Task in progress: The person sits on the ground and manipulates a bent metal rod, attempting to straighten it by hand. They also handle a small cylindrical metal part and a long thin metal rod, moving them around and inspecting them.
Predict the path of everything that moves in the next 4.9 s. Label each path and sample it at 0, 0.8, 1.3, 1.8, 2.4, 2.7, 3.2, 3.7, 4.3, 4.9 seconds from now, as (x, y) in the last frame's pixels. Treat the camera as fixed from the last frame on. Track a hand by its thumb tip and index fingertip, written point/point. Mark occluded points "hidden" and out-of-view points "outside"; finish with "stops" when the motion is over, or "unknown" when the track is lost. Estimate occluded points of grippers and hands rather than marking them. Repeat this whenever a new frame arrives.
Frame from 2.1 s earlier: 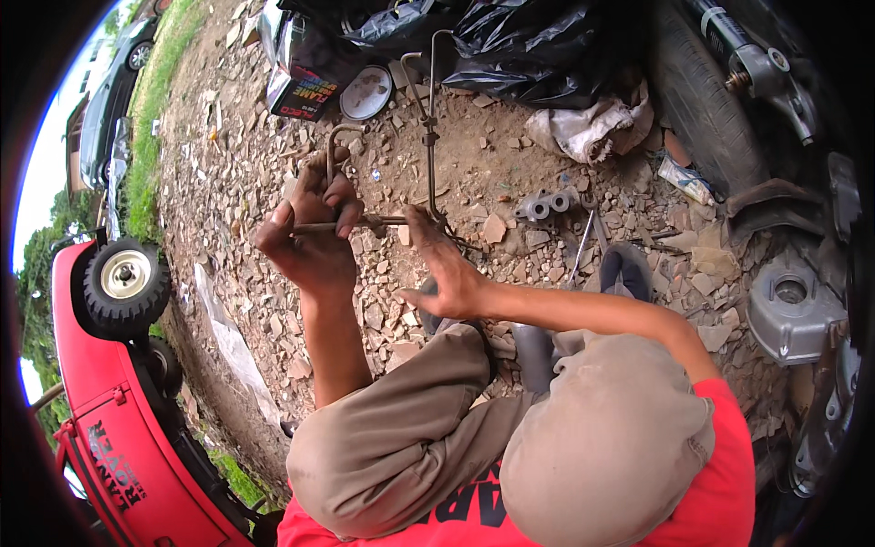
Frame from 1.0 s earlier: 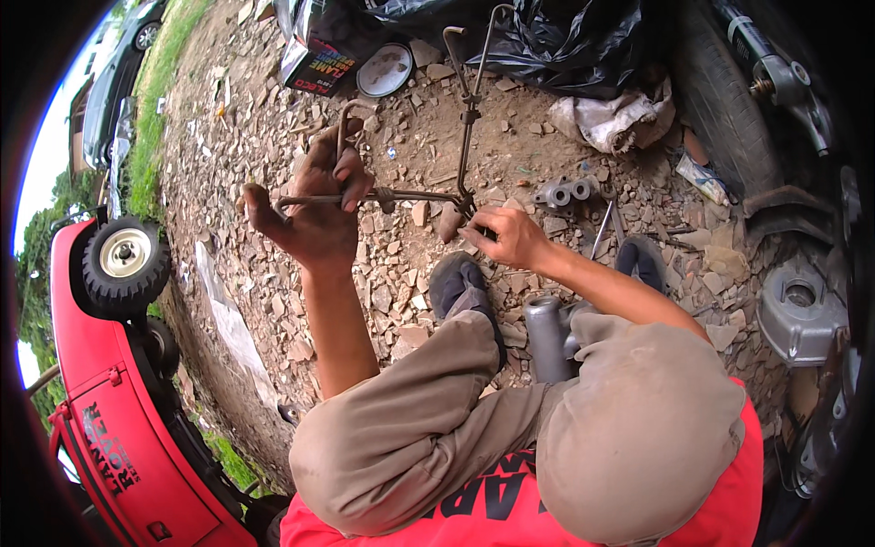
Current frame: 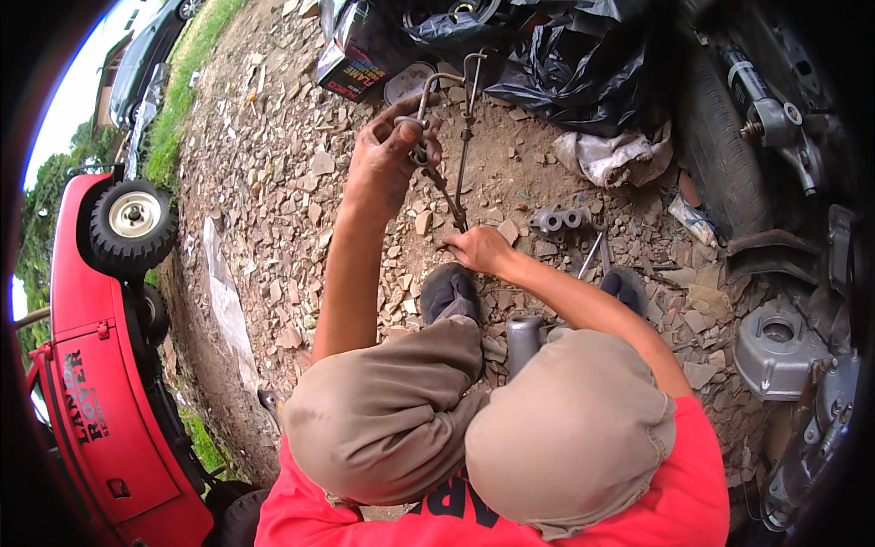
bent metal pipe assembly: (457, 215) (463, 227) (451, 203) (474, 205) (457, 207) (470, 207) (476, 195) (461, 200) (412, 199) (405, 199)
small piece of sandpaper: (446, 237) (507, 184) (482, 191) (506, 199) (506, 210) (496, 204) (464, 198) (465, 204) (418, 202) (411, 212)
left hand: (411, 122)/(432, 100) (266, 165)/(272, 156) (334, 163)/(323, 127) (344, 199)/(377, 182) (258, 207)/(312, 214) (287, 188)/(332, 208) (346, 177)/(401, 199) (339, 170)/(372, 197) (320, 173)/(352, 202) (311, 166)/(336, 197)
right hand: (454, 248)/(455, 245) (504, 187)/(506, 185) (492, 193)/(492, 189) (495, 201)/(497, 198) (501, 224)/(519, 222) (497, 197)/(493, 189) (445, 256)/(463, 200) (457, 266)/(470, 203) (432, 261)/(425, 204) (436, 260)/(418, 213)

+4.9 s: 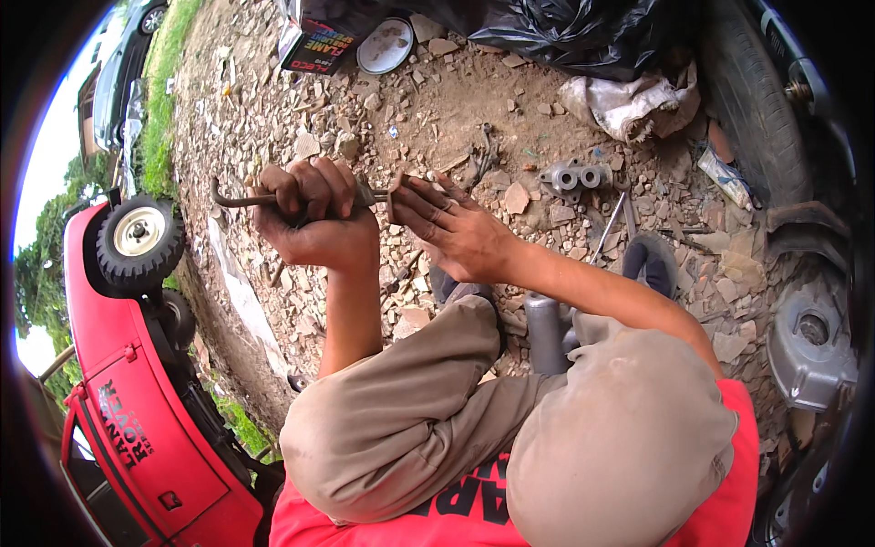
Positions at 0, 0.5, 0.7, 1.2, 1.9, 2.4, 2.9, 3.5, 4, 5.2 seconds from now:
bent metal pipe assembly: (375, 196) (422, 197) (432, 195) (445, 255) (511, 343) (506, 349) stops
small piece of sandpaper: (395, 196) (442, 185) (465, 163) (448, 194) (560, 265) (535, 264) (532, 265) (532, 256) (502, 304) (501, 335)
left hand: (255, 187)/(293, 212) (240, 208)/(270, 227) (237, 206)/(263, 227) (206, 179)/(218, 202) (494, 104)/(491, 149) (486, 102)/(493, 146) (482, 102)/(490, 147) (478, 106)/(488, 148) (477, 104)/(491, 147) (473, 106)/(477, 152)
right hand: (433, 244)/(403, 198) (464, 204)/(462, 189) (471, 183)/(477, 177) (453, 210)/(467, 209) (550, 274)/(546, 255) (526, 265)/(513, 252) (529, 273)/(514, 258) (523, 270)/(512, 257) (520, 310)/(506, 303) (528, 340)/(503, 336)

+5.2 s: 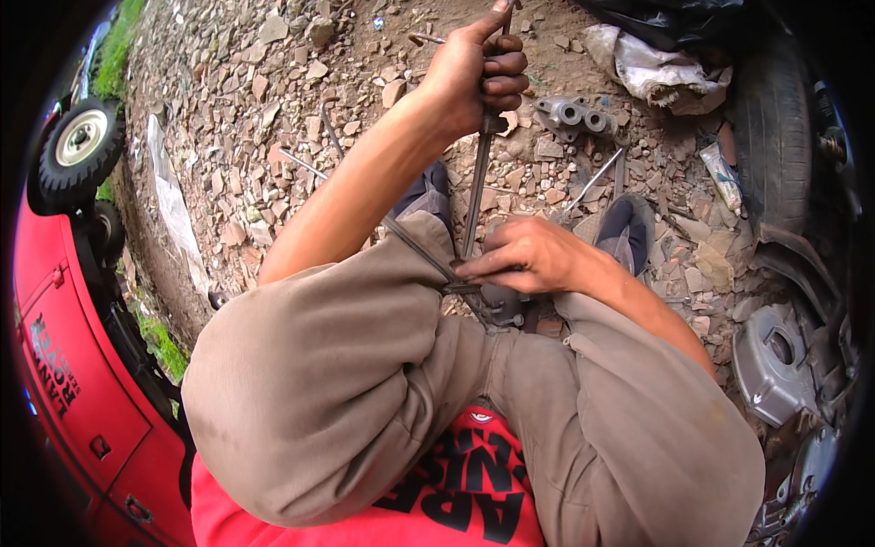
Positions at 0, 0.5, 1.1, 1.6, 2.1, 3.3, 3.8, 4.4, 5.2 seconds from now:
bent metal pipe assembly: (461, 284) (460, 280) (489, 278) (633, 233) (707, 193) (692, 221) (682, 189) (667, 167) (675, 177)
small piece of sandpaper: (462, 267) (475, 269) (512, 162) (669, 142) (750, 162) (623, 204) (623, 171) (653, 155) (706, 198)
left hand: (499, 4)/(487, 50) (497, 8)/(490, 50) (522, 0)/(535, 33) (528, 175)/(516, 134) (541, 97)/(524, 59) (572, 235)/(517, 209) (566, 215)/(497, 203) (579, 183)/(518, 185) (575, 187)/(509, 183)
right hand: (491, 278)/(466, 268) (502, 277)/(479, 269) (515, 163)/(493, 155) (662, 143)/(643, 123) (749, 159)/(741, 135) (594, 273)/(633, 189) (593, 244)/(647, 176) (629, 182)/(670, 137) (707, 200)/(719, 188)

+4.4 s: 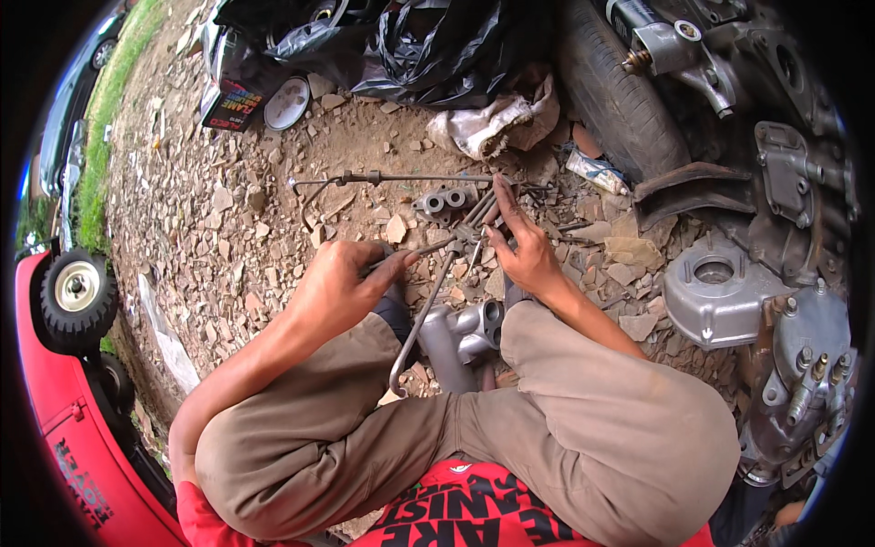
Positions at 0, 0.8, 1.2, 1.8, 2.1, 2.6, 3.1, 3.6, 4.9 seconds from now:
bent metal pipe assembly: (480, 209) (482, 213) (473, 267) (469, 264) (465, 267) (472, 268) (478, 260) (489, 249) (485, 244)
small piece of sandpaper: (498, 200) (553, 205) (490, 234) (494, 231) (483, 246) (494, 247) (502, 233) (534, 218) (506, 253)
left hand: (409, 260)/(381, 278) (403, 264)/(367, 280) (422, 293)/(376, 302) (420, 293)/(378, 303) (417, 294)/(373, 307) (423, 296)/(381, 303) (421, 297)/(376, 304) (415, 298)/(375, 309) (425, 293)/(379, 308)
right hand: (493, 231)/(500, 178) (555, 205)/(561, 188) (500, 261)/(491, 240) (484, 287)/(497, 233) (486, 285)/(489, 241) (494, 284)/(492, 244) (500, 275)/(499, 240) (544, 225)/(530, 211) (521, 256)/(515, 243)

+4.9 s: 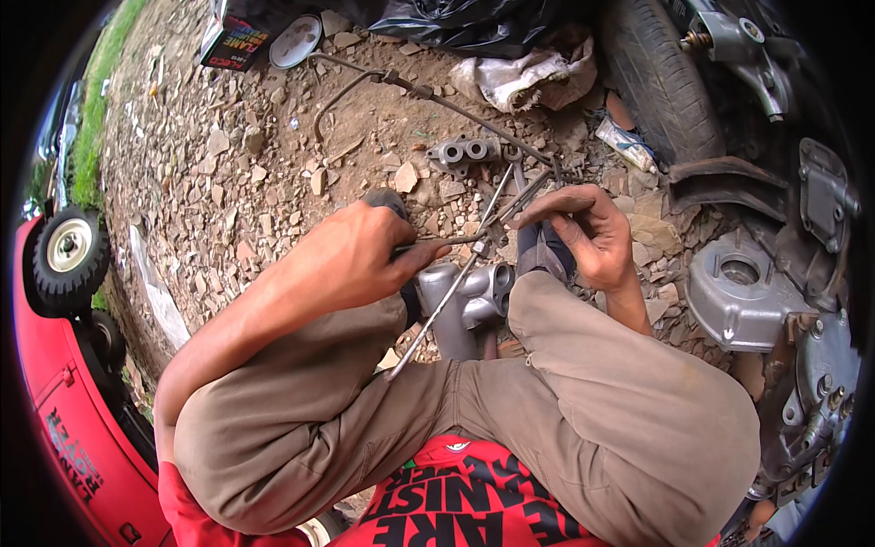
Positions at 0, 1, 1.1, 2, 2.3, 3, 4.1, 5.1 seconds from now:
bent metal pipe assembly: (517, 202) (489, 226) (495, 221) (508, 214) (514, 208) (497, 215) (498, 211) (492, 216)
small piece of sandpaper: (536, 215) (518, 210) (530, 206) (538, 196) (544, 196) (534, 200) stops
left hand: (443, 251)/(386, 265) (437, 252)/(389, 264) (435, 251)/(390, 265) (439, 252)/(386, 264) (439, 248)/(393, 258) (453, 239)/(400, 238) (457, 237)/(409, 235) (453, 237)/(408, 235)
right hand: (552, 221)/(548, 205) (541, 214)/(528, 200) (542, 212)/(532, 198) (554, 209)/(544, 191) (550, 211)/(542, 196) (541, 211)/(537, 197) (537, 215)/(527, 204) (533, 219)/(525, 206)

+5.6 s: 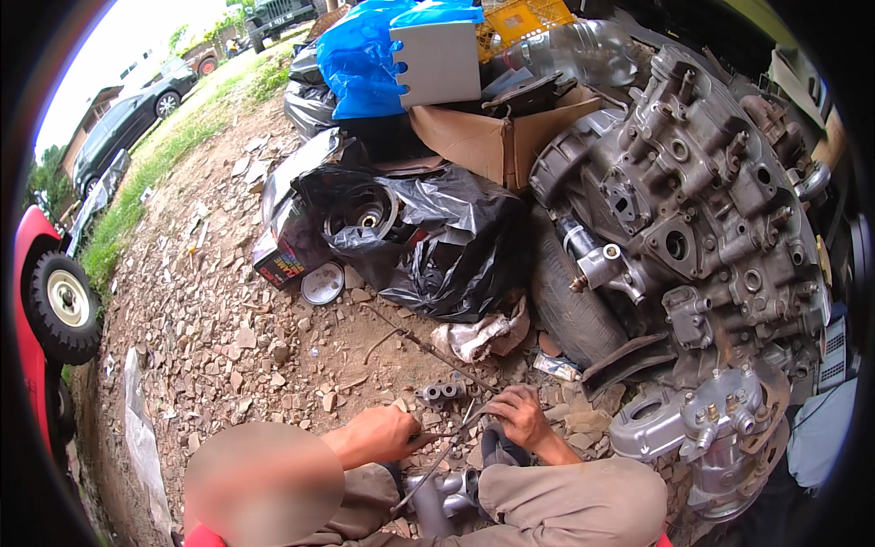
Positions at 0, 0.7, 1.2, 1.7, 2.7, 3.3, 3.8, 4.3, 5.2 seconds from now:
bent metal pipe assembly: (468, 423) (462, 423) (473, 419) (472, 421) (471, 418) (474, 417) (464, 422) (462, 424) (475, 402)
small piece of sandpaper: (491, 409) (477, 422) (496, 406) (488, 415) (501, 404) (506, 406) (481, 424) (480, 426) (543, 374)
left hand: (435, 439)/(402, 439) (432, 437)/(398, 436) (434, 439)/(400, 438) (432, 438)/(398, 438) (431, 439)/(396, 440) (426, 439)/(399, 438) (426, 437)/(398, 438) (423, 439)/(394, 441) (420, 428)/(391, 436)
right hand: (493, 422)/(483, 411) (488, 425)/(477, 416) (495, 419)/(489, 410) (496, 421)/(487, 409) (498, 416)/(489, 408) (505, 414)/(495, 404) (496, 425)/(486, 418) (492, 428)/(483, 420) (545, 372)/(543, 364)

